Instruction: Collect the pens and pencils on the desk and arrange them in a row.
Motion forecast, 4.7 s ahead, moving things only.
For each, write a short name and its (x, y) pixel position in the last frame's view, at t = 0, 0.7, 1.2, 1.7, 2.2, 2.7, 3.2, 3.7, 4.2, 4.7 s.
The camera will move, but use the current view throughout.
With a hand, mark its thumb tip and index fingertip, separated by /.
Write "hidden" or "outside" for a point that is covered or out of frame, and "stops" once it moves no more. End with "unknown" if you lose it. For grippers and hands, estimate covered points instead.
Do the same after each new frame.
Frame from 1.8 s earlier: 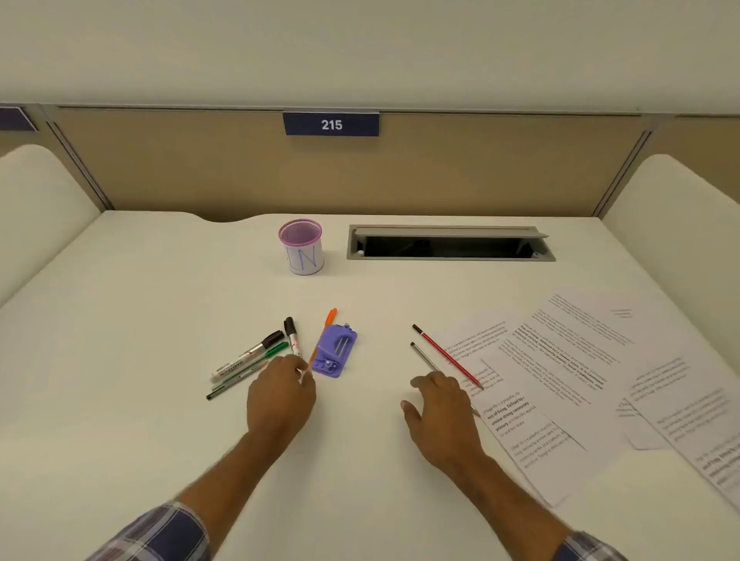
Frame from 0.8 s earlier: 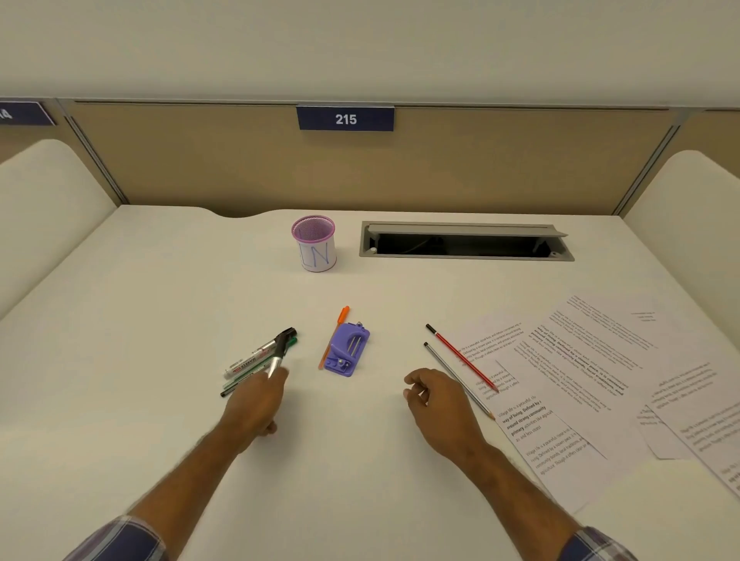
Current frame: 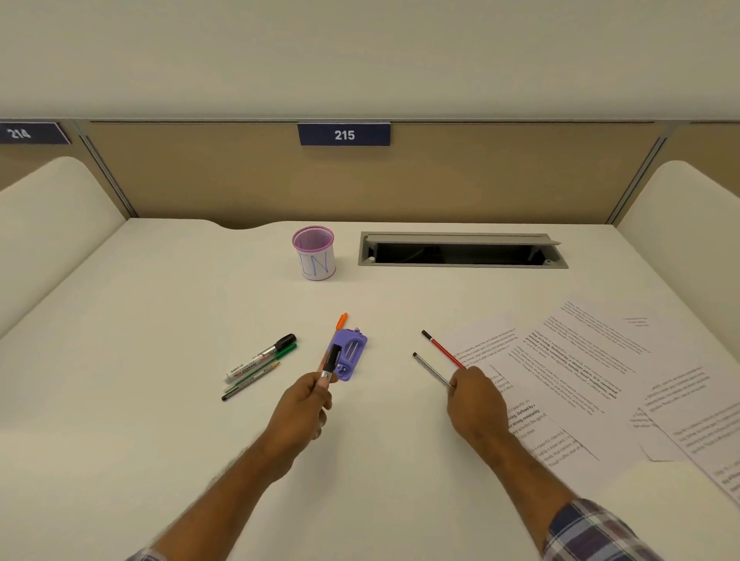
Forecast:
black-capped white marker: (327, 375) (346, 418) (349, 397) (334, 405) (319, 392) (338, 379) (340, 386) (254, 370) (235, 352) (231, 352)
black-capped white marker: (261, 357) (261, 357) (261, 357) (261, 357) (261, 357) (261, 357) (261, 357) (261, 357) (265, 353) (284, 342)
gray striped pencil: (444, 381) (353, 414) (354, 390) (341, 387) (322, 372) (348, 365) (344, 368) (248, 363) (231, 348) (217, 334)
red pencil: (453, 360) (453, 360) (453, 360) (455, 367) (415, 368) (364, 407) (337, 381) (231, 368) (221, 351) (192, 338)
left hand: (324, 377)/(339, 381) (363, 385)/(374, 403) (364, 401)/(377, 385) (343, 410)/(358, 397) (330, 391)/(341, 380) (350, 371)/(354, 376) (362, 375)/(360, 399) (282, 373)/(251, 392) (238, 365)/(233, 368) (263, 371)/(258, 371)
right hand: (457, 383)/(455, 386) (381, 378)/(371, 384) (418, 371)/(412, 354) (477, 384)/(481, 373) (456, 360)/(451, 358) (405, 362)/(408, 368) (358, 336)/(365, 345) (348, 347)/(346, 361) (340, 372)/(337, 383) (310, 371)/(304, 377)

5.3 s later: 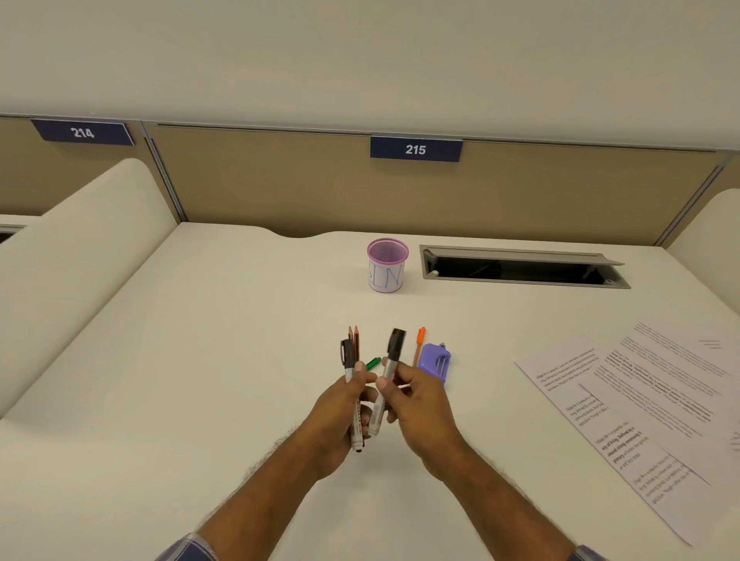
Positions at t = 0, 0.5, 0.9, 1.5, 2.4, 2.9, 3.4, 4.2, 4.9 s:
black-capped white marker: (353, 393) (335, 378) (301, 368) (291, 372) (337, 387) (351, 390) (338, 394) (341, 387) (322, 372)
black-capped white marker: (386, 381) (348, 387) (312, 369) (303, 377) (351, 397) (365, 401) (355, 392) (357, 396) (337, 373)
gray striped pencil: (353, 364) (332, 356) (297, 344) (285, 350) (339, 367) (351, 368) hidden hidden hidden
red pencil: (357, 364) (336, 356) (303, 346) (291, 352) (343, 374) (356, 374) (341, 373) (346, 375) (325, 358)
gray striped pencil: (344, 395) (344, 395) (344, 395) (351, 415) (397, 405) (397, 405) (397, 405) (388, 381) (343, 374)
green-capped pen: (370, 367) (370, 367) (370, 367) (359, 370) (383, 372) (347, 391) (340, 390) (354, 390) (348, 414)
left hand: (363, 361)/(384, 381) (355, 356)/(364, 376) (322, 350)/(321, 361) (310, 354)/(311, 364) (359, 362)/(363, 389) (376, 377)/(384, 389) (368, 373)/(363, 380) (385, 376)/(367, 390) (350, 355)/(353, 371)
right hand: (378, 376)/(371, 372) (363, 380)/(354, 369) (370, 388)/(364, 379) (348, 383)/(352, 381) (388, 393)/(387, 380) (366, 403)/(361, 409) (416, 400)/(419, 398) (393, 399)/(393, 402) (374, 384)/(376, 393)

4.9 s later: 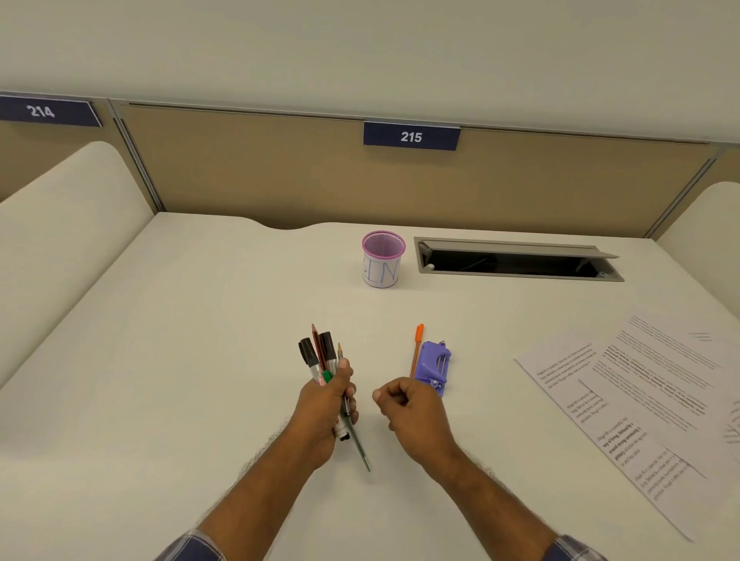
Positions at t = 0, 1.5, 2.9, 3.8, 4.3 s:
black-capped white marker: (319, 377) (330, 371) (277, 364) (237, 359) (234, 373)
black-capped white marker: (334, 376) (341, 377) hidden (248, 366) (245, 371)
red pencil: (323, 362) (329, 350) (280, 338) (243, 349) (233, 366)
gray striped pencil: (345, 382) (341, 382) hidden (254, 404) (253, 401)
green-capped pen: (348, 421) (341, 420) (284, 370) (251, 413) (244, 413)
orange-capped pen: (415, 355) (371, 337) (291, 368) (260, 371) (263, 379)
left hand: (349, 358)/(352, 375) (350, 351)/(351, 370) (299, 376)/(299, 377) (256, 369)/(227, 368) (245, 404)/(228, 356)
right hand: (375, 389)/(377, 397) (365, 312)/(366, 301) (300, 374)/(279, 380) (265, 382)/(251, 386) (219, 469)/(253, 368)

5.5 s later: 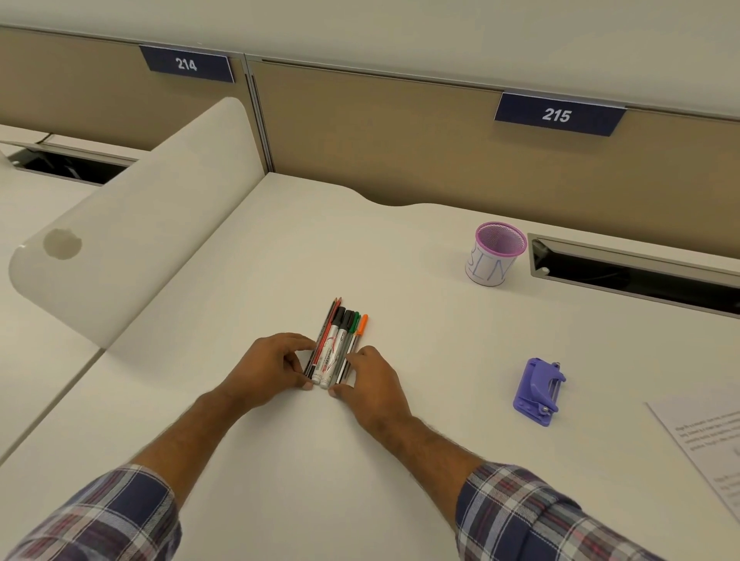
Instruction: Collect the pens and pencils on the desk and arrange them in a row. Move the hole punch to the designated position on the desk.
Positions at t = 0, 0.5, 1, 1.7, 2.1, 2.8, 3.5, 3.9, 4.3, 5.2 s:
black-capped white marker: (327, 345) (329, 344) (342, 338) stops
red pencil: (325, 339) (326, 338) (342, 330) stops
purple hole punch: (539, 391) (539, 391) (539, 391) (555, 391) (566, 411) (651, 426) (615, 317) (588, 306) (578, 295) (580, 291)
left hand: (306, 391)/(315, 351) (316, 386)/(317, 348) (429, 406)/(429, 390) (556, 404)/(530, 397) (545, 416)/(541, 418) (632, 450)/(589, 393) (599, 338)/(581, 305) (571, 316)/(557, 293) (562, 307)/(551, 288) (570, 327)/(548, 307)
right hand: (329, 383)/(339, 352) (341, 380)/(356, 350) (465, 406)/(469, 396) (582, 446)/(589, 433) (610, 451)/(622, 434) (646, 437)/(645, 409) (615, 336)/(627, 314) (593, 316)/(605, 298) (578, 306)/(589, 291) (633, 340)/(653, 314)

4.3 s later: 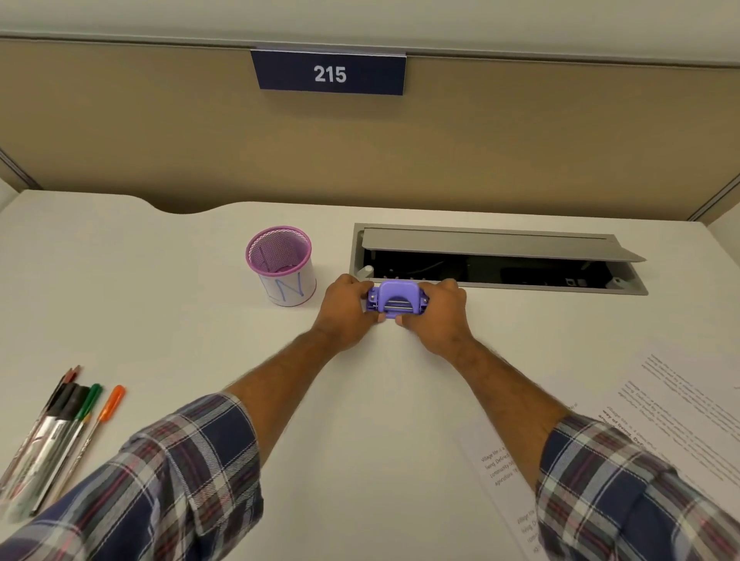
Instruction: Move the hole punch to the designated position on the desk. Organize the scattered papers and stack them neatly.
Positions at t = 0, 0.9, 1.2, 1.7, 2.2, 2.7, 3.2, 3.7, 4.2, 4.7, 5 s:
printed paper sheet: (671, 440) (671, 440) (671, 440) (671, 440) (629, 466) (629, 467) (616, 486) (587, 495) (580, 516) (562, 494) (576, 502)
printed paper sheet: (512, 474) (512, 474) (512, 474) (512, 474) outside outside outside outside outside outside outside
left hand: (384, 313)/(375, 291) (381, 344)/(362, 320) (399, 429)/(386, 392) (477, 560)/(450, 492) outside/(482, 512) outside outside/(482, 530) outside/(512, 556) outside/(515, 544) outside/(476, 514) outside/(430, 492)
right hand: (395, 313)/(411, 290) (440, 353)/(464, 315) (540, 441)/(559, 407) outside/(598, 537) outside/(559, 549) outside/(657, 534) outside/(638, 550) outside outside outside/(637, 551) outside

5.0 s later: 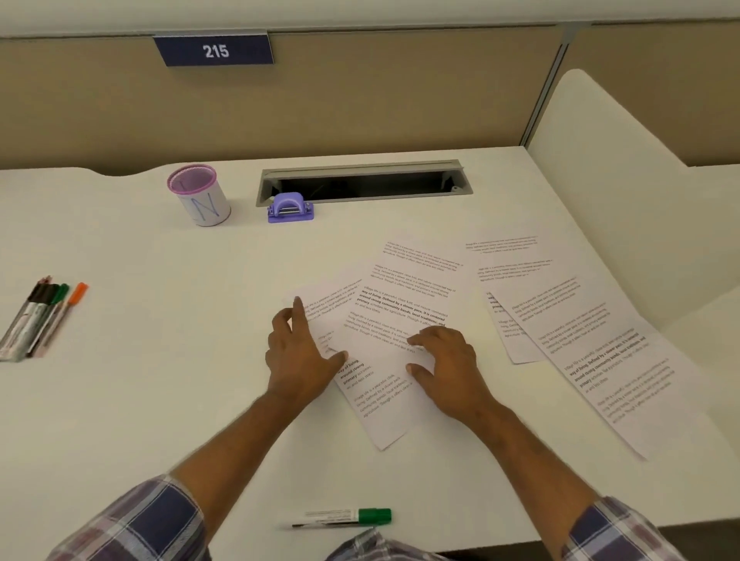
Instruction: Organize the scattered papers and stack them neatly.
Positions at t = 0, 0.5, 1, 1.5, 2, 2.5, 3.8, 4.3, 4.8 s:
green-capped white marker: (338, 518) (338, 518) (332, 508) (321, 441) (233, 358) (114, 314) (42, 321) (48, 321) (49, 320)
printed paper sheet: (358, 362) (353, 347) stops
left hand: (346, 353)/(295, 302) (346, 449)/(346, 431) (333, 509)/(339, 489) (317, 442)/(321, 433) (244, 368)/(251, 368) (134, 326)/(130, 320) (41, 356)/outside (34, 356)/outside (33, 356)/outside
right hand: (410, 364)/(410, 338) (374, 400)/(371, 380) (359, 424)/(355, 409) (345, 443)/(341, 427) (249, 363)/(248, 355) (133, 316)/(138, 324) (47, 315)/(58, 312) (64, 313)/(84, 305) (69, 319)/(84, 306)

